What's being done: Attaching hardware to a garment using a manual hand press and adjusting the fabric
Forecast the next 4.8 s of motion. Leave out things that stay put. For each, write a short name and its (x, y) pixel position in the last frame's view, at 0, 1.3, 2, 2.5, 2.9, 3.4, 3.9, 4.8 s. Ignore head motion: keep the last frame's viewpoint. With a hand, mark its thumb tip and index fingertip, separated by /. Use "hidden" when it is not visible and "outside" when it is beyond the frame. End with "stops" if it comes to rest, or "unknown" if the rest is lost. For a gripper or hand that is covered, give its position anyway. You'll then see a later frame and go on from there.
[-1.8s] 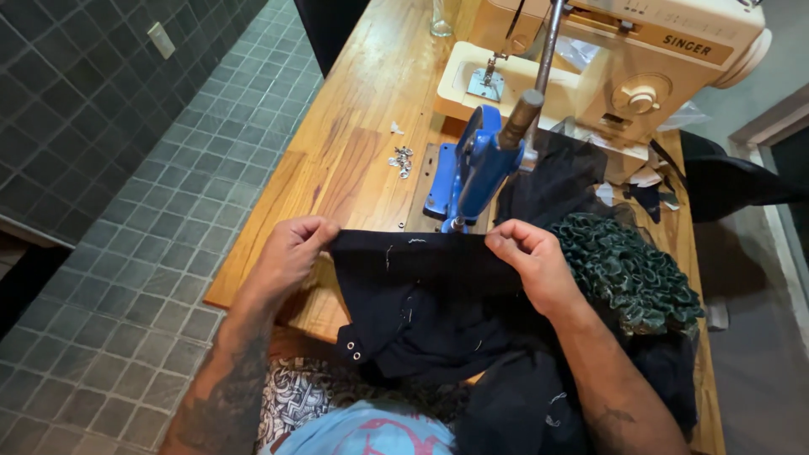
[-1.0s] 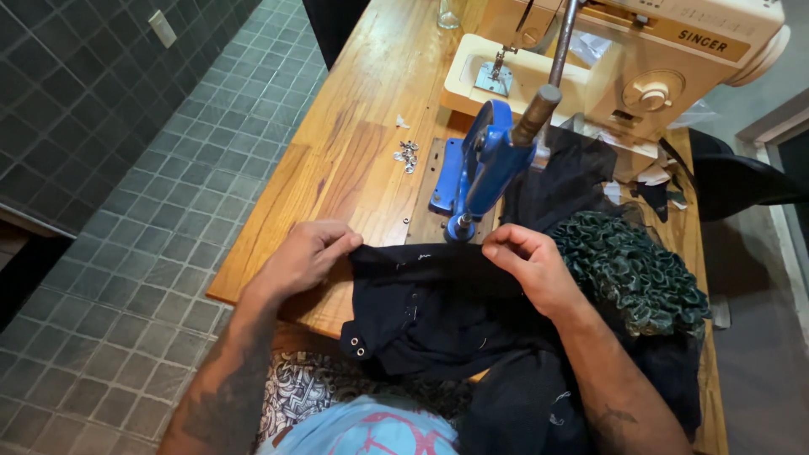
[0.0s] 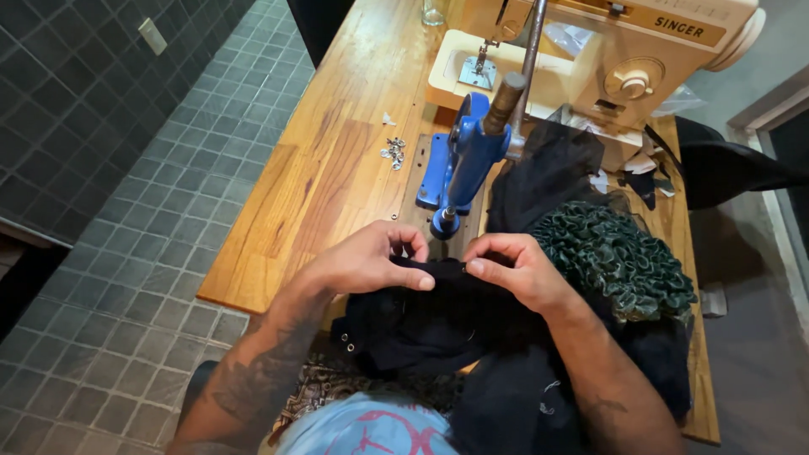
left hand: (431, 290)/(425, 270) (376, 266)/(376, 261) (365, 260)/(359, 262) (361, 246)/(348, 244) (385, 191)/(382, 187) (406, 153)/(405, 149) (416, 149)/(417, 146) (451, 208)/(457, 209)
right hand: (471, 268)/(467, 270) (464, 243)/(460, 246) (464, 242)/(461, 246) (442, 274)/(441, 261) (442, 268)/(441, 259) (441, 269)/(441, 257) (438, 275)/(441, 260) (437, 277)/(439, 261)

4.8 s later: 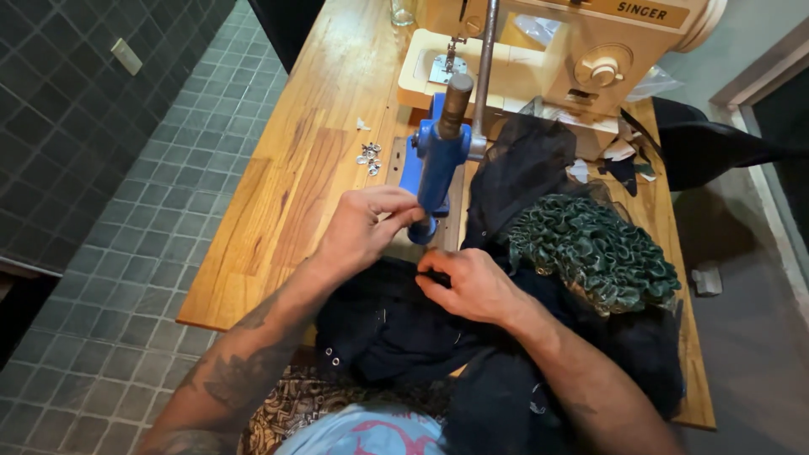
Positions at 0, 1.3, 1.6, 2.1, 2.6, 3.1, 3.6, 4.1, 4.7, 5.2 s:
black garment: (417, 331) (417, 327) (417, 323) (417, 321) (415, 311) (417, 306) (419, 307) (421, 309) (423, 314) (425, 316)
left hand: (423, 214)/(429, 215) (404, 273)/(400, 261) (403, 265)/(400, 258) (408, 249)/(402, 257) (413, 223)/(410, 229) (412, 215)/(410, 220) (414, 223)/(413, 220) (414, 221)/(413, 220) (408, 227)/(399, 233) (412, 226)/(403, 226)
right hand: (418, 284)/(419, 267) (442, 257)/(438, 258) (446, 249)/(441, 249) (449, 255)/(446, 246) (451, 226)/(446, 224) (446, 214)/(447, 222) (445, 219)/(444, 219) (442, 227)/(442, 228) (443, 239)/(447, 242) (438, 238)/(442, 239)

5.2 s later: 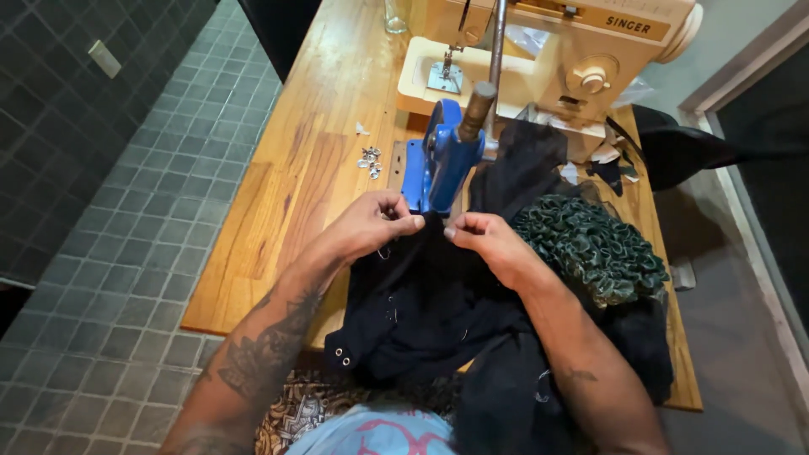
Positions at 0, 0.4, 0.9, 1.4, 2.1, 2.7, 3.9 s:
left hand: (420, 224)/(411, 224) (420, 220)/(413, 220) (431, 216)/(416, 219) (436, 214)/(424, 212) (436, 218)/(431, 212) (421, 235)/(419, 227) (428, 216)/(421, 220)
right hand: (446, 235)/(449, 237) (453, 219)/(453, 223) (445, 217)/(449, 221) (433, 216)/(437, 213) (445, 227)/(456, 220) (443, 236)/(464, 233) (432, 214)/(440, 217)

